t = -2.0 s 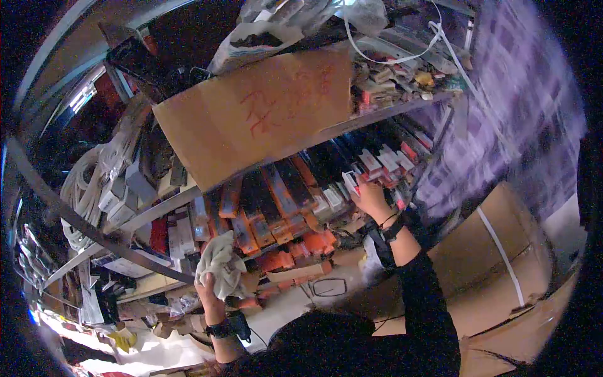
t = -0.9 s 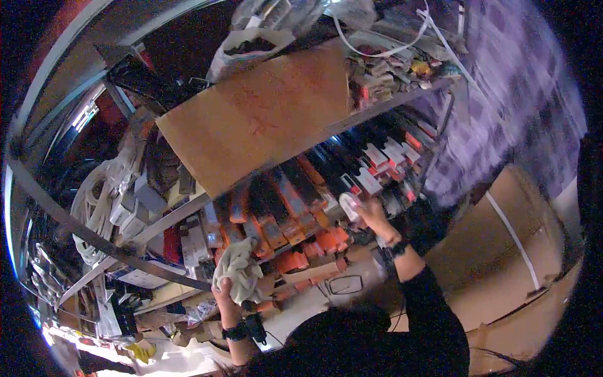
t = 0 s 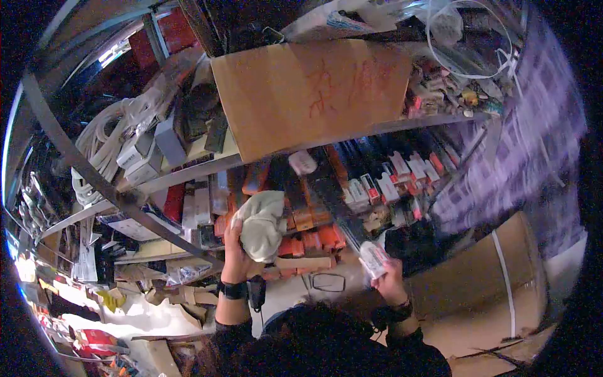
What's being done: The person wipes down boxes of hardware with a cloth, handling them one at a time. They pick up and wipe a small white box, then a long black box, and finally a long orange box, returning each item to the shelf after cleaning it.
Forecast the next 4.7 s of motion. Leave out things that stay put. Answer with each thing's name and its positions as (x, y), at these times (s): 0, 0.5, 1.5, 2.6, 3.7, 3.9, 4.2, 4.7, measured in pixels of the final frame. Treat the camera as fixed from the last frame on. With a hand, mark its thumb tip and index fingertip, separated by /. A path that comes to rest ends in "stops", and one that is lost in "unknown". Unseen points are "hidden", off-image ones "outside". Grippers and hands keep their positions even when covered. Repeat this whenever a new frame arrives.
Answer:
white cloth: (262, 224) (326, 196) (347, 217) (224, 224) (288, 187) (321, 228) (311, 207) (264, 171)
long black box with white ends: (334, 207) (308, 194) (296, 201) (303, 209) (308, 215) (304, 196) (294, 185) (296, 200)
left hand: (239, 220)/(251, 206) (335, 222)/(342, 204) (352, 248)/(358, 228) (209, 223)/(212, 210) (296, 224)/(300, 189) (307, 264)/(322, 243) (296, 231)/(320, 220) (271, 168)/(278, 151)
right hand: (383, 263)/(370, 256) (354, 251)/(344, 249) (327, 261)/(321, 253) (343, 259)/(326, 251) (306, 263)/(332, 243) (312, 263)/(330, 245) (310, 263)/(317, 249) (313, 257)/(323, 241)

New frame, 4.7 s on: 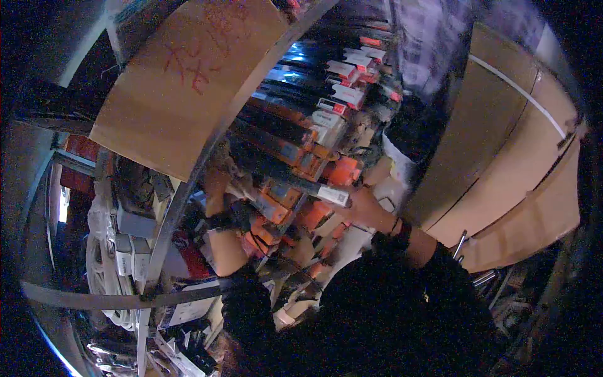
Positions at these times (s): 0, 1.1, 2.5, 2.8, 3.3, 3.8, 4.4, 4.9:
white cloth: (234, 174) (252, 231) (260, 223) (257, 236) (256, 245) (260, 228) (291, 159) (282, 152)
long black box with white ends: (278, 172) (298, 163) (296, 102) stops
long orange and black box: hidden hidden (286, 127) (286, 127) (278, 135) (295, 163) (304, 172) (305, 171)
left hand: (236, 167)/(229, 149) (227, 246)/(228, 236) (240, 237)/(235, 228) (238, 251)/(231, 242) (243, 261)/(237, 253) (242, 245)/(238, 236) (305, 170)/(296, 149) (303, 158)/(295, 142)
right hand: (330, 207)/(327, 186) (365, 186)/(357, 178) (311, 134)/(321, 146) (302, 130)/(312, 145) (286, 132)/(296, 145) (335, 201)/(336, 196) (350, 196)/(341, 187) (357, 177)/(336, 183)

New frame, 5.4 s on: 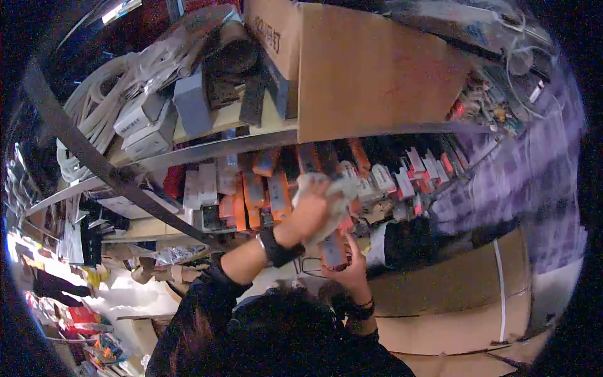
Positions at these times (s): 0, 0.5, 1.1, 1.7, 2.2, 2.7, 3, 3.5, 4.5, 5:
white cloth: (327, 203) (319, 166) (312, 174) (350, 213) (284, 181) (311, 167) (336, 162) (349, 223) (316, 166) (247, 210)
long orange and black box: (323, 207) (339, 206) (336, 206) (322, 191) (328, 199) (333, 200) (329, 206) (328, 189) (336, 208) (339, 193)
left hand: (330, 211)/(341, 197) (338, 183)/(337, 165) (318, 182)/(330, 168) (348, 242)/(359, 232) (279, 201)/(279, 180) (308, 159)/(304, 139) (340, 186)/(346, 167) (334, 258)/(344, 234) (333, 172)/(334, 152) (238, 229)/(237, 209)
right hand: (324, 265)/(342, 235) (351, 259)/(374, 239) (355, 257)/(365, 240) (346, 259)/(356, 243) (341, 254)/(367, 238) (361, 247)/(340, 248) (366, 247)/(349, 237) (355, 247)/(364, 230) (356, 257)/(340, 254) (368, 258)/(355, 237)

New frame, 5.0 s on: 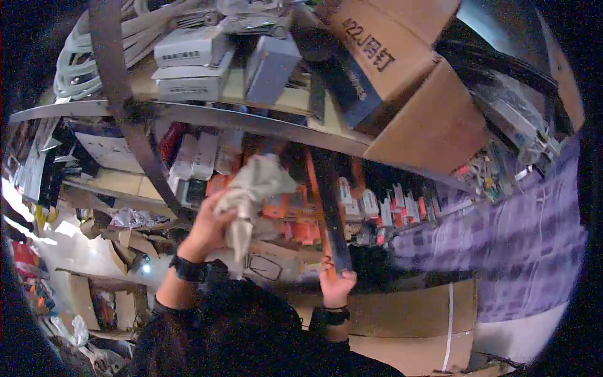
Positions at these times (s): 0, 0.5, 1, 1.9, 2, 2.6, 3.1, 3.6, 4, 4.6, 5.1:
white cloth: (253, 198) (199, 212) (213, 206) (202, 207) (204, 205) (323, 206) (309, 163) (268, 155) (315, 192) (343, 221) (272, 148)
long orange and black box: (329, 205) (382, 197) (385, 194) (377, 188) stops
long orange box with blue-grey label: (271, 147) (271, 147) (271, 147) (270, 156) (280, 162) (313, 215) (312, 206) (306, 201) (312, 204) (300, 190) (306, 198)
left hand: (238, 216)/(241, 194) (182, 225)/(183, 207) (203, 218)/(203, 203) (184, 214)/(190, 201) (186, 212)/(191, 199) (295, 239)/(315, 221) (308, 168)/(315, 157) (267, 139)/(267, 130) (315, 171)/(320, 155) (334, 243)/(353, 234) (289, 156)/(294, 144)
right hand: (348, 273)/(339, 250) (390, 228)/(386, 222) (391, 187)/(397, 180) (255, 158)/(273, 143) (272, 171)/(295, 148) (314, 257)/(347, 242) (329, 248)/(336, 242) (339, 255)/(329, 255) (325, 244)/(325, 237) (324, 243)/(333, 239) (327, 239)/(337, 236)

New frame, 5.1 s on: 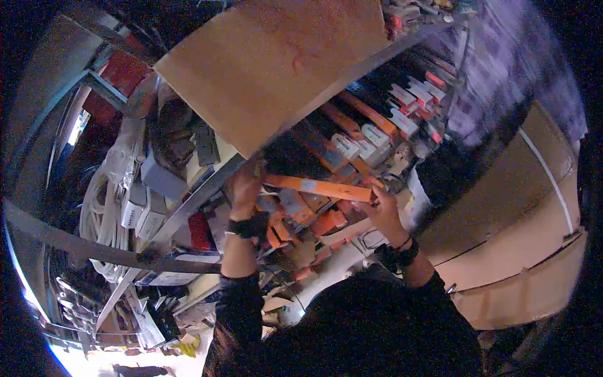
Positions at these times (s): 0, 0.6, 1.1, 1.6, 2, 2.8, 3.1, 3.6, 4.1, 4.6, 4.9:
white cloth: (253, 179) (298, 182) (243, 195) (279, 196) (256, 242) (255, 247) (261, 244) (268, 241) (263, 255) stops
long orange box with blue-grey label: (311, 187) (312, 200) (314, 206) (309, 220) (301, 206) (368, 135) (365, 119) (368, 110) (371, 115) stops
long orange box with blue-grey label: (322, 149) (322, 149) (322, 149) (322, 149) (322, 149) (322, 149) (322, 149) (322, 149) (322, 149) (316, 151) (299, 160)
left hand: (269, 172)/(265, 160) (306, 189)/(305, 175) (247, 194)/(243, 183) (289, 211)/(287, 196) (232, 252)/(224, 241) (237, 250)/(227, 239) (241, 245)/(234, 235) (248, 244)/(240, 233) (245, 259)/(238, 250) (240, 257)/(236, 245) (242, 255)/(238, 242)
right hand: (354, 203)/(364, 190) (365, 209)/(363, 196) (359, 228)/(364, 204) (350, 246)/(357, 228) (348, 228)/(338, 235) (408, 156)/(392, 161) (393, 126)/(383, 126) (366, 113)/(372, 108) (338, 162)/(343, 167) (333, 156)/(347, 161) (300, 173)/(318, 176)

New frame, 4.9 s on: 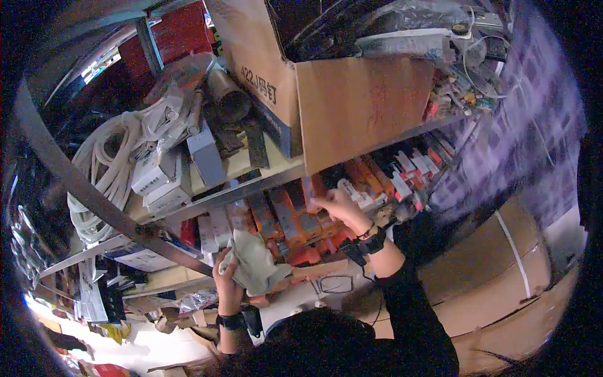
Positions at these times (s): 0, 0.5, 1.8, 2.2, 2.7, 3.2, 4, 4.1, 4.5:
white cloth: (254, 263) (245, 268) (260, 244) (351, 215) (323, 193) (340, 194) (276, 209) (272, 208) (264, 208)
long orange box with blue-grey label: (313, 191) (306, 190) (295, 224) (315, 200) (327, 203) (331, 202) (328, 206) (328, 211) (325, 216)
left hand: (236, 261)/(232, 248) (227, 268)/(223, 254) (226, 247)/(234, 228) (347, 246)/(347, 224) (331, 204)/(331, 189) (346, 206)/(342, 195) (283, 193)/(286, 178) (281, 195)/(284, 181) (275, 197)/(276, 190)
right hand: (313, 203)/(326, 210) (299, 207)/(317, 175) (316, 254)/(316, 243) (365, 228)/(357, 229) (372, 221)/(368, 216) (373, 222)/(365, 224) (371, 226)/(370, 227) (367, 233)/(369, 228) (360, 244)/(368, 229)

